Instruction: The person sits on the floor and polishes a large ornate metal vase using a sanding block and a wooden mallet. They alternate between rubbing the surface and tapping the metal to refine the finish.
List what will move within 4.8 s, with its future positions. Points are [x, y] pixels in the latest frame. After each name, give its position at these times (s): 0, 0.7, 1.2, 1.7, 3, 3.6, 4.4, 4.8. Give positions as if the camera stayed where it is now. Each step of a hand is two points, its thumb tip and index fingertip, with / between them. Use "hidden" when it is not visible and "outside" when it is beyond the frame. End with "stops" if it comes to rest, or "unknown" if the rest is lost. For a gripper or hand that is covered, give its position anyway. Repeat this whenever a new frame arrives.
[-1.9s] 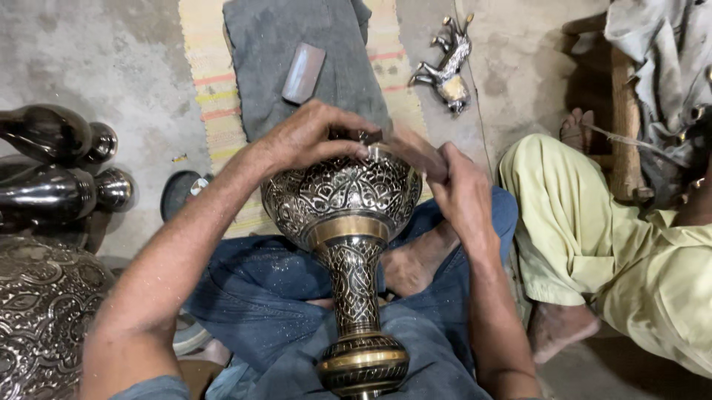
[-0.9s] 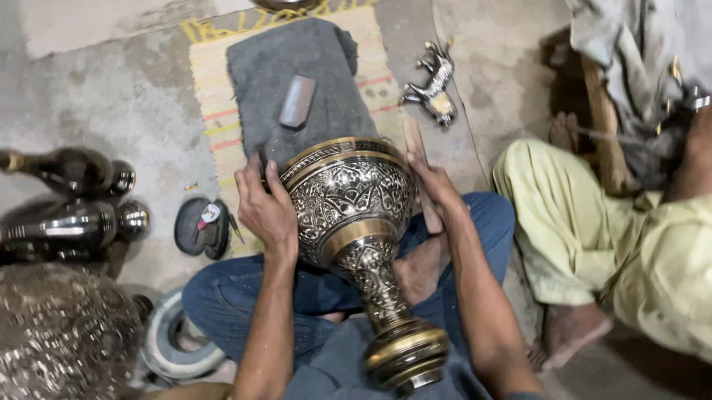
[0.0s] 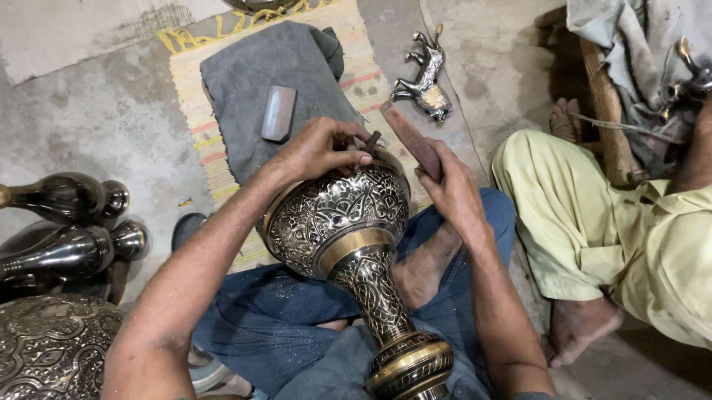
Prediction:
wooden mallet stick: [418, 148] [430, 165] [454, 147] [424, 166] [431, 167] [440, 152] [419, 144] [435, 140]
right hand: [419, 176]/[426, 139] [430, 183]/[442, 166] [432, 183]/[446, 166] [432, 187]/[445, 165] [437, 185]/[450, 166] [431, 180]/[446, 161] [426, 159]/[437, 143] [420, 168]/[431, 148]

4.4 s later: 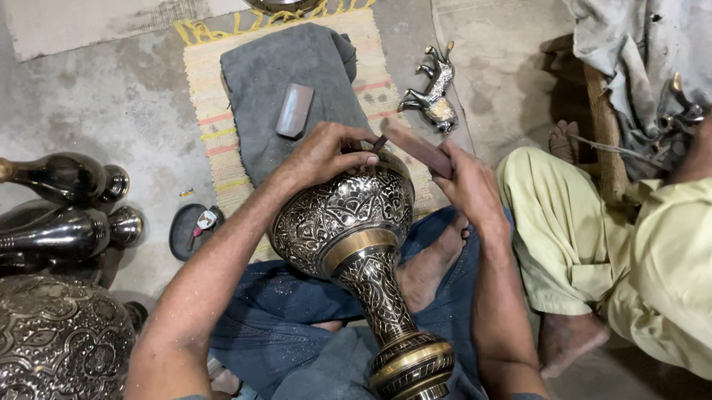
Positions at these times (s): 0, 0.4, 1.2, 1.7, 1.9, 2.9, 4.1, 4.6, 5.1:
large engraved metal vase with brass bands: [357, 241] [358, 241] [357, 240] [359, 241] [358, 243] [358, 244] [363, 240] [364, 229] [372, 222]
wooden mallet stick: [425, 153] [442, 150] [442, 151] [425, 163] [425, 163] [455, 144] [427, 167] [406, 134] [366, 103]
small dark metal chisel: [377, 146] [379, 145] [379, 146] [381, 148] [381, 151] [377, 149] [299, 156] [268, 187] [314, 141]
left hand: [374, 162]/[377, 141] [375, 164]/[377, 144] [374, 165]/[379, 144] [375, 165]/[382, 143] [376, 165]/[382, 142] [371, 166]/[377, 145] [320, 161]/[315, 141] [282, 185]/[271, 176] [329, 156]/[321, 137]
right hand: [431, 168]/[441, 154] [427, 175]/[438, 157] [429, 180]/[445, 161] [431, 184]/[444, 165] [434, 187]/[445, 163] [428, 160]/[442, 154] [406, 171]/[419, 145] [387, 155]/[412, 139] [390, 122]/[372, 91]

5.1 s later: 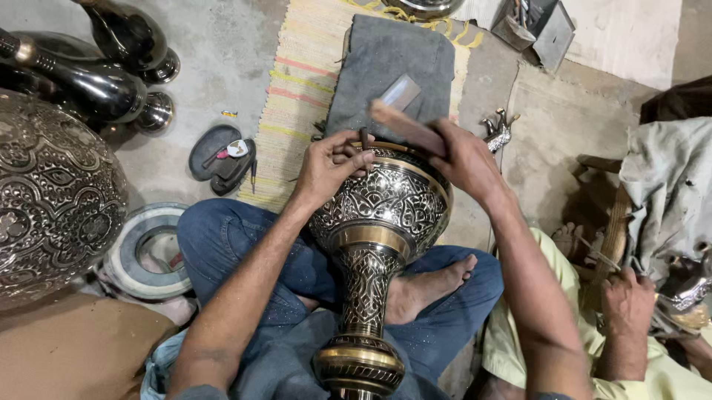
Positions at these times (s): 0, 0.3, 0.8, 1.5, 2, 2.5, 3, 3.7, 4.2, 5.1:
wooden mallet stick: [423, 134] [409, 129] [424, 127] [436, 110] [424, 132] [439, 107] [423, 118] [405, 112] [401, 114] [396, 99]
small dark metal chisel: [364, 140] [369, 143] [373, 147] [372, 142] [375, 146] [375, 143] [355, 154] stops
left hand: [369, 159]/[371, 140] [372, 163]/[374, 142] [373, 160]/[372, 140] [373, 160]/[372, 138] [374, 162]/[374, 141] [378, 161]/[375, 142] [363, 163]/[357, 151] stops
right hand: [433, 161]/[433, 127] [420, 150]/[417, 120] [434, 139]/[432, 117] [440, 146]/[437, 116] [436, 144]/[437, 117] [448, 137]/[455, 123] [432, 135]/[427, 110] [408, 108]/[407, 100] [409, 125]/[399, 106] [408, 122]/[400, 105]

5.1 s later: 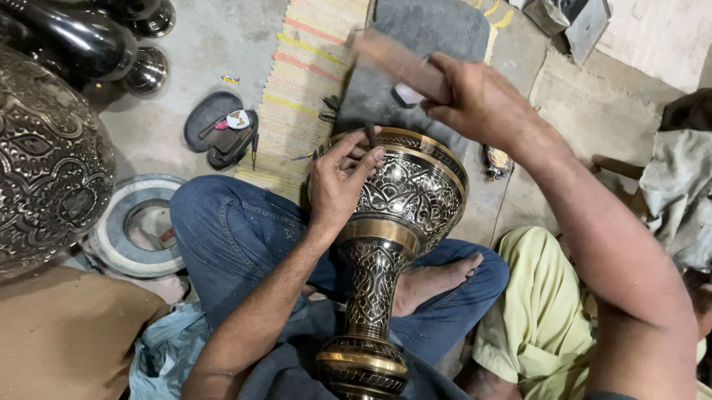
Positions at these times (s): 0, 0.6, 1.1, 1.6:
wooden mallet stick: [428, 80] [434, 98] [421, 91] [414, 69]
small dark metal chisel: [370, 138] [368, 141] [360, 145] [357, 145]
right hand: [437, 109]/[432, 88] [441, 103]/[438, 83] [426, 89]/[412, 75] [413, 90]/[418, 64]

